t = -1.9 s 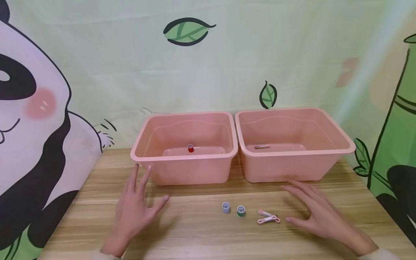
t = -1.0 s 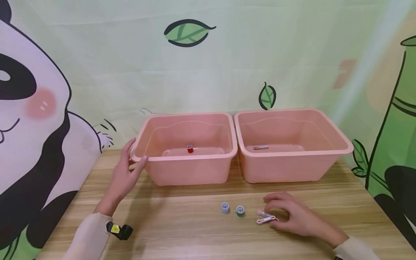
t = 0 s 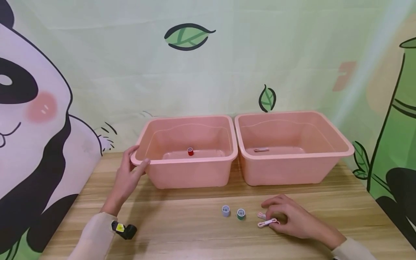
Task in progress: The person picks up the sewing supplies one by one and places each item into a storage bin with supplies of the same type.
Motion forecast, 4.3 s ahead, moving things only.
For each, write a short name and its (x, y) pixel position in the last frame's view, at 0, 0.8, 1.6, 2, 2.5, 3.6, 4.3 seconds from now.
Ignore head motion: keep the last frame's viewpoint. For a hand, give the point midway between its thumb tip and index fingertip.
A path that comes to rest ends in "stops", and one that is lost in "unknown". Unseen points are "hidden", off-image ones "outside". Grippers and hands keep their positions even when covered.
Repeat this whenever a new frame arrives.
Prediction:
pale pink embroidery thread skein: (267, 222) (269, 211) (272, 194) (274, 181) (277, 160) (275, 131) (274, 121)
right hand: (261, 217) (263, 206) (266, 189) (268, 178) (271, 159) (269, 131) (267, 124)

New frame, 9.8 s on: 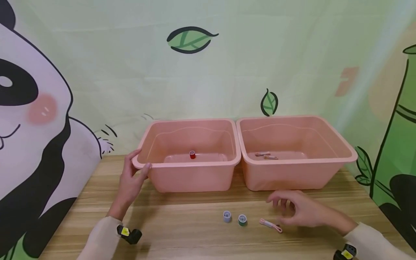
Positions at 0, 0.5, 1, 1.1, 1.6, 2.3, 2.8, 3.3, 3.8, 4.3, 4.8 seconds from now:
pink embroidery thread skein: (271, 225) (271, 225) (271, 225) (271, 225) (271, 224) (272, 223) (274, 214) (279, 198) (281, 181) (283, 164) (281, 161)
right hand: (264, 205) (262, 215) (265, 216) (266, 216) (266, 216) (267, 215) (269, 206) (273, 191) (277, 176) (280, 160) (278, 156)

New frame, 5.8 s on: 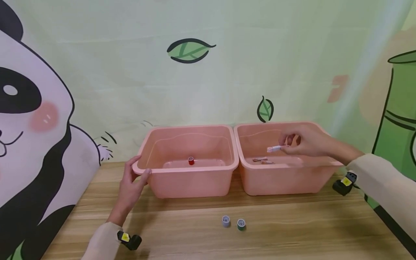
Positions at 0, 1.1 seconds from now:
pink embroidery thread skein: (278, 148) (274, 130)
right hand: (273, 147) (269, 131)

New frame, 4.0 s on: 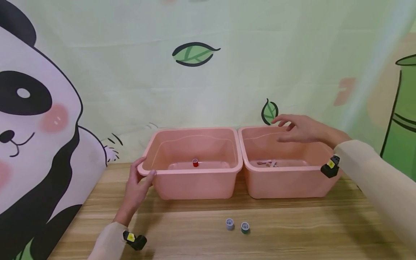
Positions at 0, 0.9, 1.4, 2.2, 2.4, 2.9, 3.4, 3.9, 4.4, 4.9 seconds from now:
right hand: (266, 132) (265, 145) (267, 156) (260, 177) (258, 181) (252, 195) (244, 204) (239, 214) (239, 221) (241, 222)

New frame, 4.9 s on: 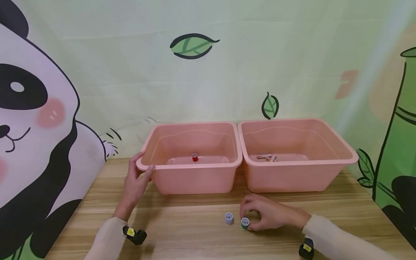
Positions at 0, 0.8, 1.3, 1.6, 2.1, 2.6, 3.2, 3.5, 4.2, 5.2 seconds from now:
green thread spool: (245, 223) (245, 223) (246, 221) (247, 220) (248, 216) (246, 209) (243, 197) (240, 193) (229, 167) (215, 143)
right hand: (240, 217) (240, 217) (240, 215) (241, 214) (242, 211) (239, 203) (237, 193) (234, 189) (225, 165) (212, 143)

